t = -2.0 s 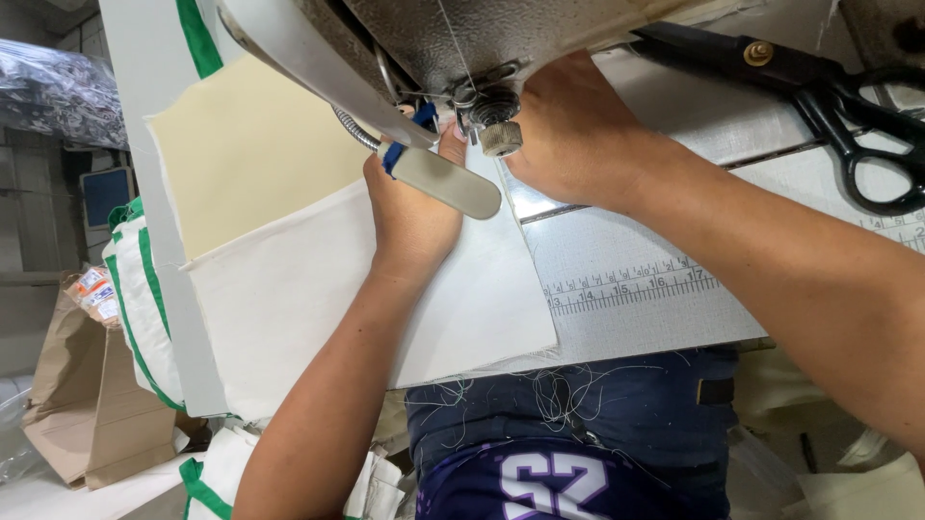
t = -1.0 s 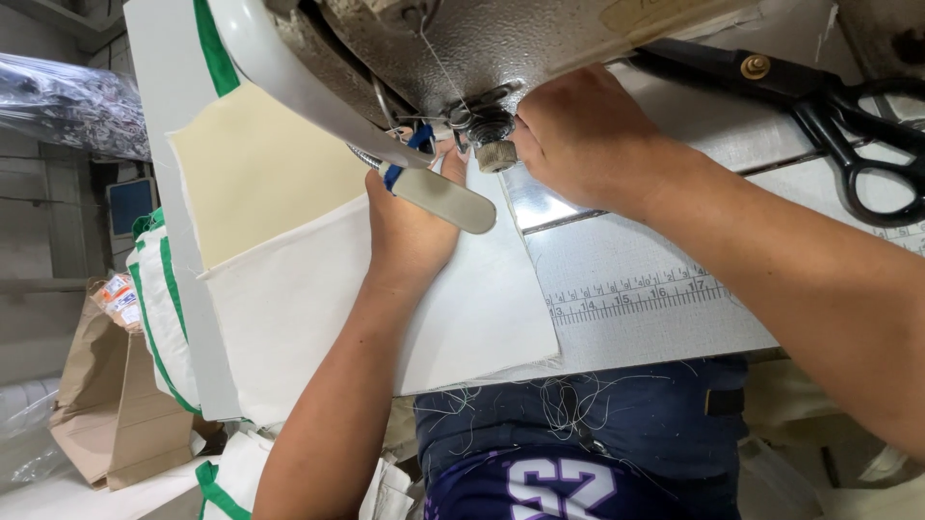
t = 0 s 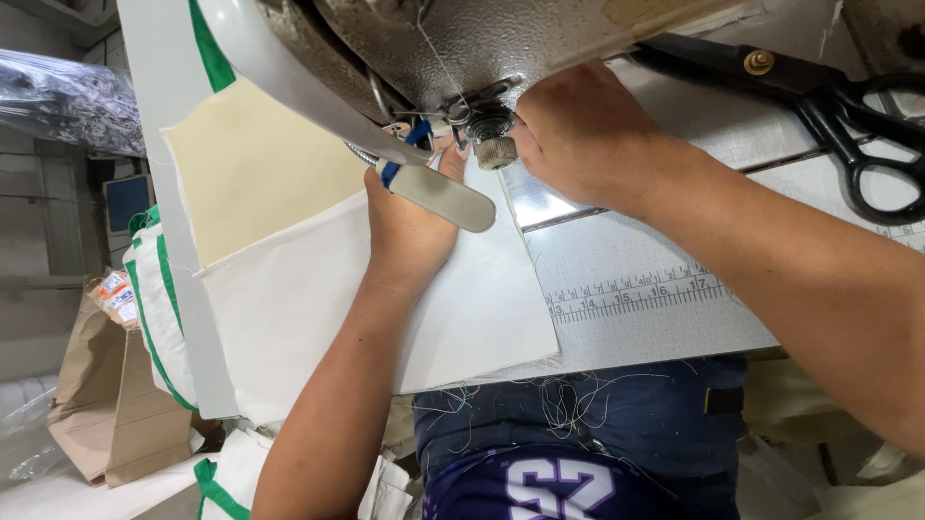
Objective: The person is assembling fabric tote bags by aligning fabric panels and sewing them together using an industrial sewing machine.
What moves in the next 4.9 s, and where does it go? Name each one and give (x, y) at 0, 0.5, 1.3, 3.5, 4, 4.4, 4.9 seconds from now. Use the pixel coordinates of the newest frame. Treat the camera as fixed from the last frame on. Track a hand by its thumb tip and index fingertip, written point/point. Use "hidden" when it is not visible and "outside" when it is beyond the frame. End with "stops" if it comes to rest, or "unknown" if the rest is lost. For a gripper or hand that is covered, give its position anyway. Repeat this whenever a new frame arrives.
cream and white tote bag with green handles: (347, 234) (347, 233) (327, 216) (318, 196) (321, 182) (313, 172) (307, 155)
left hand: (456, 144)/(459, 137) (460, 143)/(456, 137) (490, 235)/(464, 210) (481, 253)/(459, 174) (481, 313)/(458, 243) (466, 261)/(456, 182) (461, 177)/(448, 96)
right hand: (522, 127)/(564, 145) (533, 152)/(556, 150) (609, 38)/(601, 66) outside (538, 370)/(516, 333) (538, 326)/(508, 272) (530, 245)/(501, 182)

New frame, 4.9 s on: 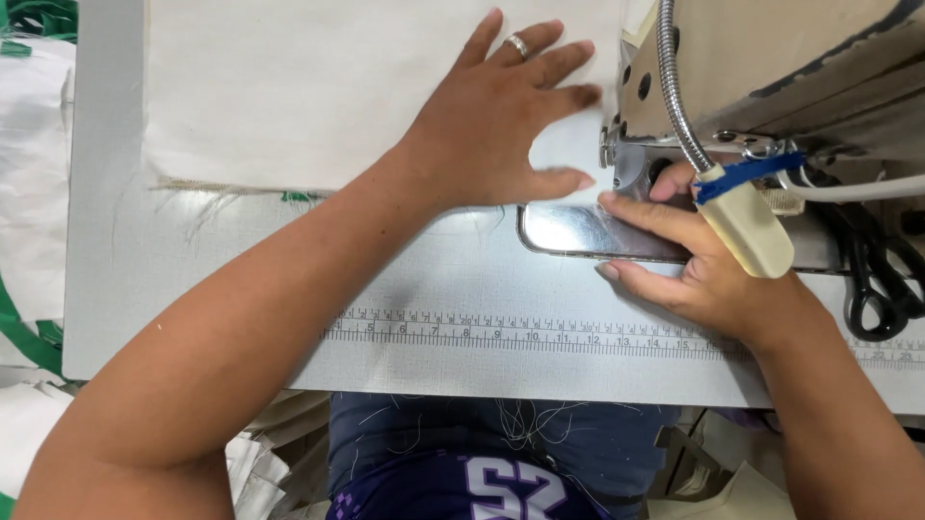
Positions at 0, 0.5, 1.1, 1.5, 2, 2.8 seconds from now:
cream and white tote bag with green handles: (376, 72) (365, 59) (327, 100) (401, 334) (404, 320) (404, 320)
small black thread snips: hidden hidden hidden (802, 179) (580, 252) (442, 153)
left hand: (587, 185)/(598, 96) (587, 134)/(595, 57) (583, 177)/(560, 67) (505, 244)/(483, 193) (362, 100)/(389, 62) (395, 140)/(383, 65)
right hand: (616, 273)/(613, 203) (626, 260)/(635, 198) (646, 228)/(662, 182) (749, 180)/(817, 148) (602, 293)/(617, 286) (475, 181)/(499, 186)

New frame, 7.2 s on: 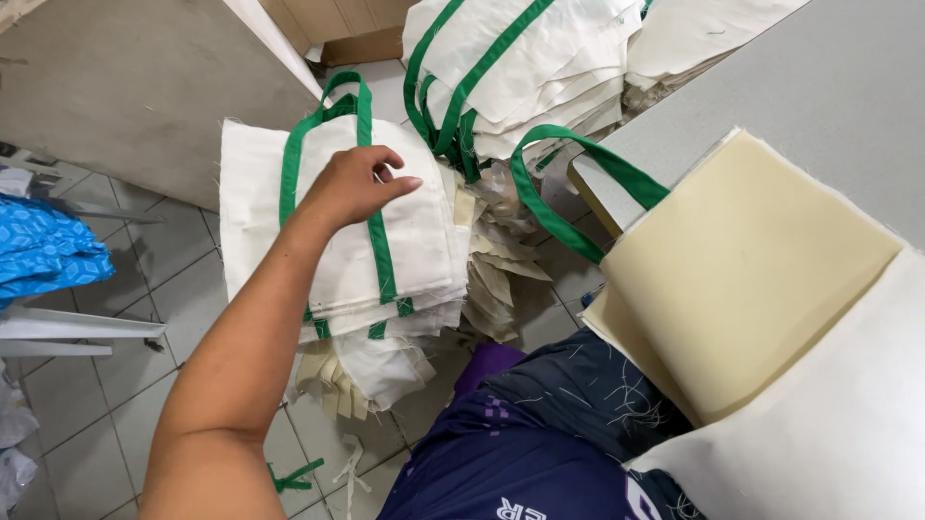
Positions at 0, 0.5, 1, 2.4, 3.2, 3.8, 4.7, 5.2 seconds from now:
cream and white tote bag with green handles: (809, 332) (809, 332) (716, 351) (734, 299) (790, 279) (788, 271) (869, 251) outside
cream and white tote bag with green handles: (335, 224) (520, 192) stops
left hand: (412, 187)/(398, 169) (596, 215)/(586, 190) (812, 394)/(890, 311) outside outside outside outside outside

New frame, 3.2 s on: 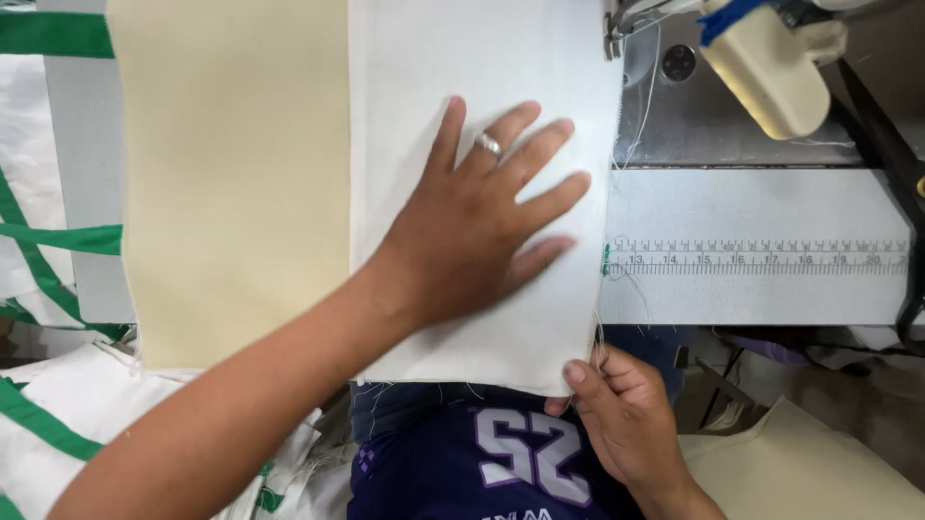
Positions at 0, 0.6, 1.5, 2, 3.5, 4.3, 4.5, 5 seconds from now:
cream and white tote bag with green handles: (358, 181) (356, 171) (361, 102) (363, 37) outside (377, 249) (375, 248) (377, 207)
left hand: (572, 252)/(581, 186) (568, 301)/(577, 217) (569, 242)/(587, 163) (575, 142)/(600, 63) (579, 49)/outside (580, 228)/(570, 108) (577, 274)/(583, 144) (567, 253)/(571, 172)
right hand: (573, 373)/(570, 387) (582, 366)/(584, 375) (632, 259)/(606, 231) (638, 176)/(616, 130) (656, 126)/(654, 95) (668, 134)/(635, 107) (679, 132)/(627, 116) (633, 253)/(598, 230)

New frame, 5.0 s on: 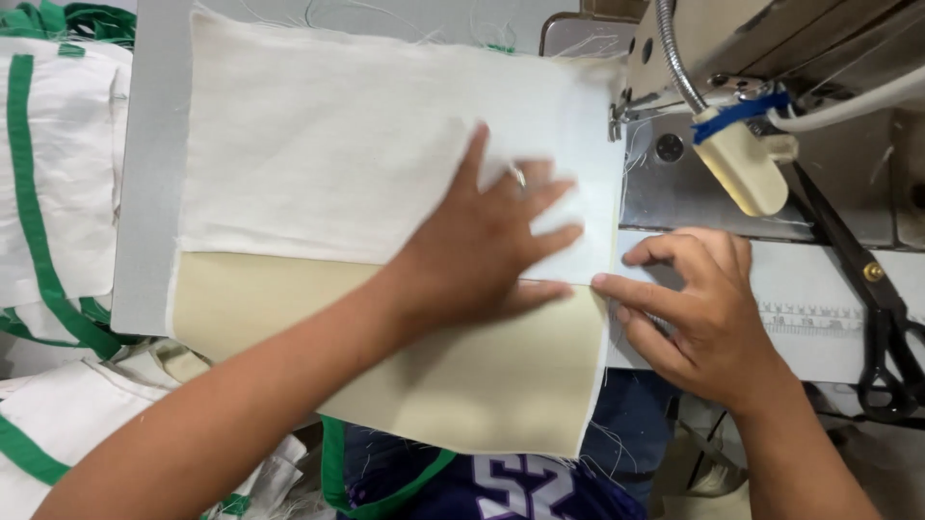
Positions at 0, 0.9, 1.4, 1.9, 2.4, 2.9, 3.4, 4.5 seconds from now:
cream and white tote bag with green handles: (397, 246) (396, 128) (401, 124) (397, 98) (392, 72) (393, 59) (407, 94) (436, 113)
large black tailor's scissors: (874, 282) (874, 282) (874, 282) (874, 282) (874, 282) (874, 282) (856, 288) (863, 193)
left hand: (567, 297)/(573, 227) (563, 241)/(599, 132) (566, 301)/(579, 222) (579, 196)/(594, 113) (579, 125)/(588, 35) (574, 123)/(590, 39) (458, 171)/(460, 46) (463, 279)/(373, 218)
right hand: (624, 300)/(595, 278) (642, 192)/(620, 152) (624, 321)/(600, 305) (631, 230)/(620, 195) (856, 268)/(875, 210) unknown

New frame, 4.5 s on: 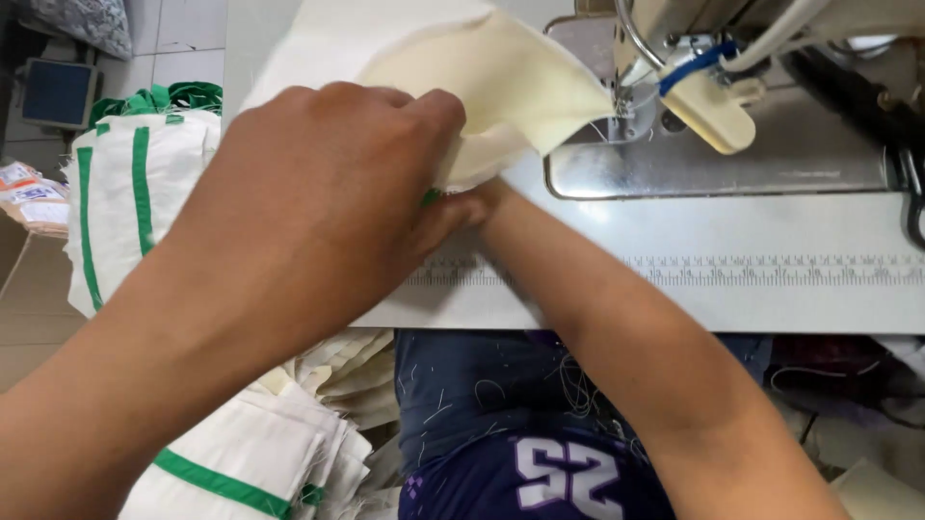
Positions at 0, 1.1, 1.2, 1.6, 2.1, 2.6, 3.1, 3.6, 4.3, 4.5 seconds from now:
cream and white tote bag with green handles: (448, 87) (430, 234) (436, 239) (433, 255) (437, 253) (435, 251) (438, 212) stops
left hand: (478, 212)/(403, 165) (591, 286)/(594, 181) (581, 280)/(590, 174) (574, 286)/(560, 246) (600, 301)/(597, 234) (597, 312)/(607, 218) (598, 246)/(621, 153) (591, 330)/(618, 268) (573, 322)/(592, 284) (573, 322)/(591, 285)
right hand: (465, 295)/(445, 268) (623, 395)/(617, 381) (630, 380)/(622, 340) (608, 377)/(587, 344) (590, 391)/(615, 405) (604, 374)/(617, 385) (613, 374)/(614, 381) (628, 362)/(642, 394) (622, 383)/(636, 397) (623, 384)/(634, 398)

